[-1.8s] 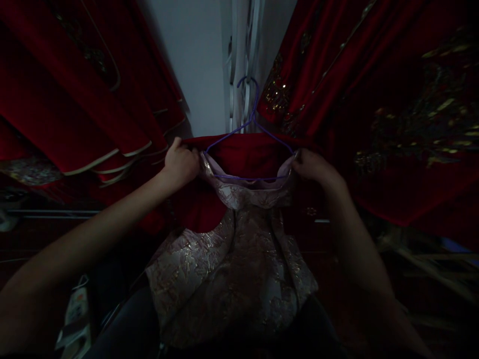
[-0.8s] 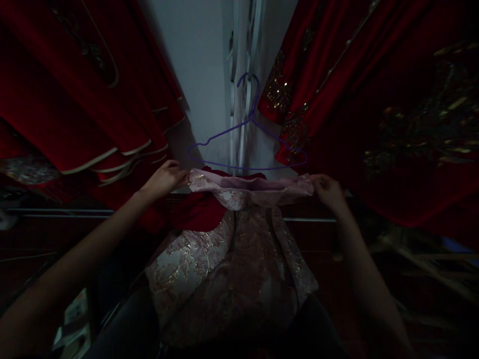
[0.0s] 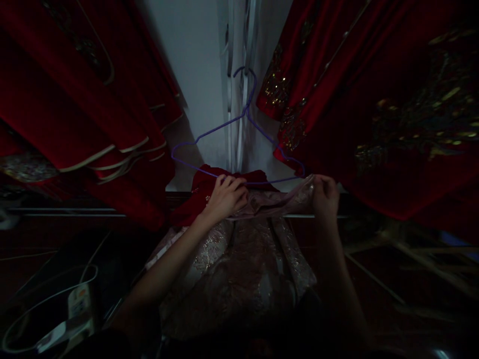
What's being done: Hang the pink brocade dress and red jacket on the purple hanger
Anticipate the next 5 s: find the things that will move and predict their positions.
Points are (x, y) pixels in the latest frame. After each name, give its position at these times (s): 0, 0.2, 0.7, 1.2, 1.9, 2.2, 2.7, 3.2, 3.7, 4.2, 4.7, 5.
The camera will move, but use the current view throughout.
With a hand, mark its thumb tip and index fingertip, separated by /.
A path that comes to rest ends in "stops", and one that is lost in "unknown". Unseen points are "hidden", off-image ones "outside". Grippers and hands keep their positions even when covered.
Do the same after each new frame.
red jacket: (198, 196) (198, 196) (198, 196) (198, 196) (198, 196) (198, 196) (198, 196) (198, 196) (203, 202) (204, 206) (206, 191) (221, 173)
left hand: (245, 195)/(247, 194) (236, 197)/(239, 196) (242, 198)/(243, 197) (238, 179)/(241, 182) (179, 156)/(181, 157) (180, 157)/(181, 158) (179, 159)/(181, 160) (189, 144)/(192, 146) (193, 159)/(197, 167) (208, 182)/(206, 181) (191, 138)/(191, 146) (219, 119)/(217, 127)
right hand: (317, 178)/(314, 179) (319, 179)/(316, 178) (319, 167)/(314, 167) (288, 146)/(287, 144) (293, 141)/(293, 141) (293, 141)/(294, 140) (293, 141)/(293, 140) (290, 143)/(291, 141) (288, 143)/(290, 142) (288, 143)/(290, 143) (290, 145)/(290, 144) (285, 151)/(285, 148)

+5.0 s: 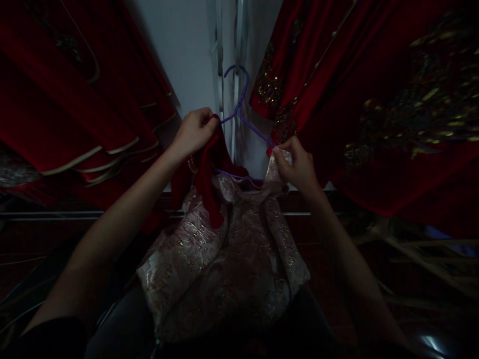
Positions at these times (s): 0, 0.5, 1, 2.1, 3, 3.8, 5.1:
pink brocade dress: (232, 256) (217, 266) stops
red jacket: (207, 175) (206, 171) (205, 173) (225, 161) (227, 164) (235, 160) (234, 161)
left hand: (210, 118)/(210, 127) (201, 127)/(202, 138) (199, 128)/(197, 140) (206, 151)/(208, 152) (209, 155)/(211, 154) (234, 177)/(234, 172) (233, 179)/(232, 175)

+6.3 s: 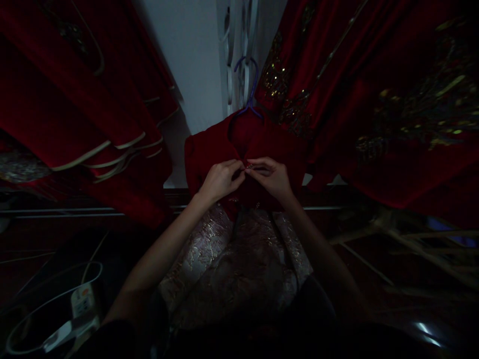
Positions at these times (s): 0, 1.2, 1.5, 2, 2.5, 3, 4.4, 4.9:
left hand: (243, 173)/(245, 172) (249, 185)/(250, 169) (230, 180)/(231, 177) (219, 181)/(216, 176) (220, 182)/(218, 176) (221, 182)/(219, 174) (218, 181)/(218, 177) (223, 188)/(221, 188)
right hand: (248, 172)/(248, 163) (278, 184)/(285, 181) (272, 201)/(274, 188) (241, 196)/(238, 189) (228, 180)/(225, 176) (227, 179)/(224, 176) (225, 177)/(221, 175) (239, 193)/(234, 190)

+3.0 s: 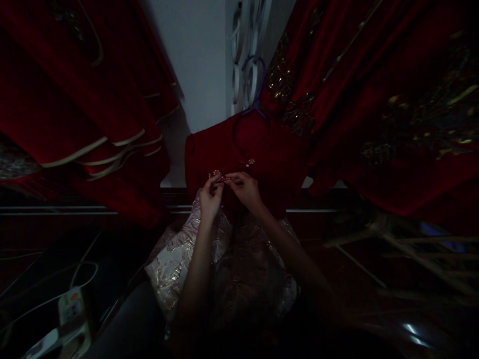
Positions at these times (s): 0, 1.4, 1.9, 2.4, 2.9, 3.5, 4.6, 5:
left hand: (223, 183)/(221, 176) (220, 183)/(219, 178) (225, 190)/(222, 190) (231, 205)/(232, 204) (224, 205)/(227, 205) (225, 209)/(225, 209) (226, 206)/(224, 208) (222, 204)/(224, 205)
right hand: (229, 180)/(226, 177) (227, 179)/(223, 176) (241, 196)/(236, 193) (254, 206)/(251, 200) (250, 201)/(254, 202) (231, 205)/(235, 205) (232, 203)/(232, 202) (230, 202)/(230, 201)

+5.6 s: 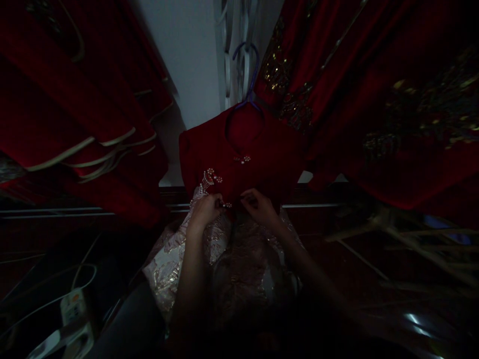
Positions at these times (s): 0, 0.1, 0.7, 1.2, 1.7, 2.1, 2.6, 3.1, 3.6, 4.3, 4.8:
right hand: (244, 201)/(242, 196) (242, 201)/(240, 197) (235, 211)/(230, 201) (234, 211)/(230, 202) (232, 212)/(230, 202) (233, 211)/(231, 202) (234, 211)/(231, 202) (234, 210)/(232, 203) (235, 209)/(233, 202) (234, 208)/(233, 201) (229, 202)/(229, 199)

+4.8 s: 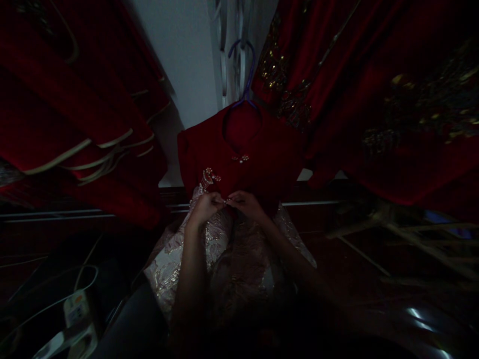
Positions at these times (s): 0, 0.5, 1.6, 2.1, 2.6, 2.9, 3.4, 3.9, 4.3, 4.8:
red jacket: (239, 158) (240, 158) (240, 158) (240, 158) (245, 160) (245, 163) (246, 162) (240, 143) (239, 134) (241, 155)
left hand: (224, 206)/(223, 204) (227, 202)/(222, 203) (216, 178)/(217, 173) (216, 177)/(218, 175) (246, 153)/(248, 153) (242, 158)/(243, 161) (238, 158)/(235, 155) (222, 154)/(214, 161) unknown
right hand: (228, 202)/(229, 198) (228, 202)/(230, 199) (242, 213)/(240, 206) (243, 213)/(240, 207) (255, 221)/(251, 215) (255, 220)/(250, 213) (262, 166)/(260, 163) (243, 147)/(266, 136) (273, 127)/(286, 133) (307, 128)/(303, 133)

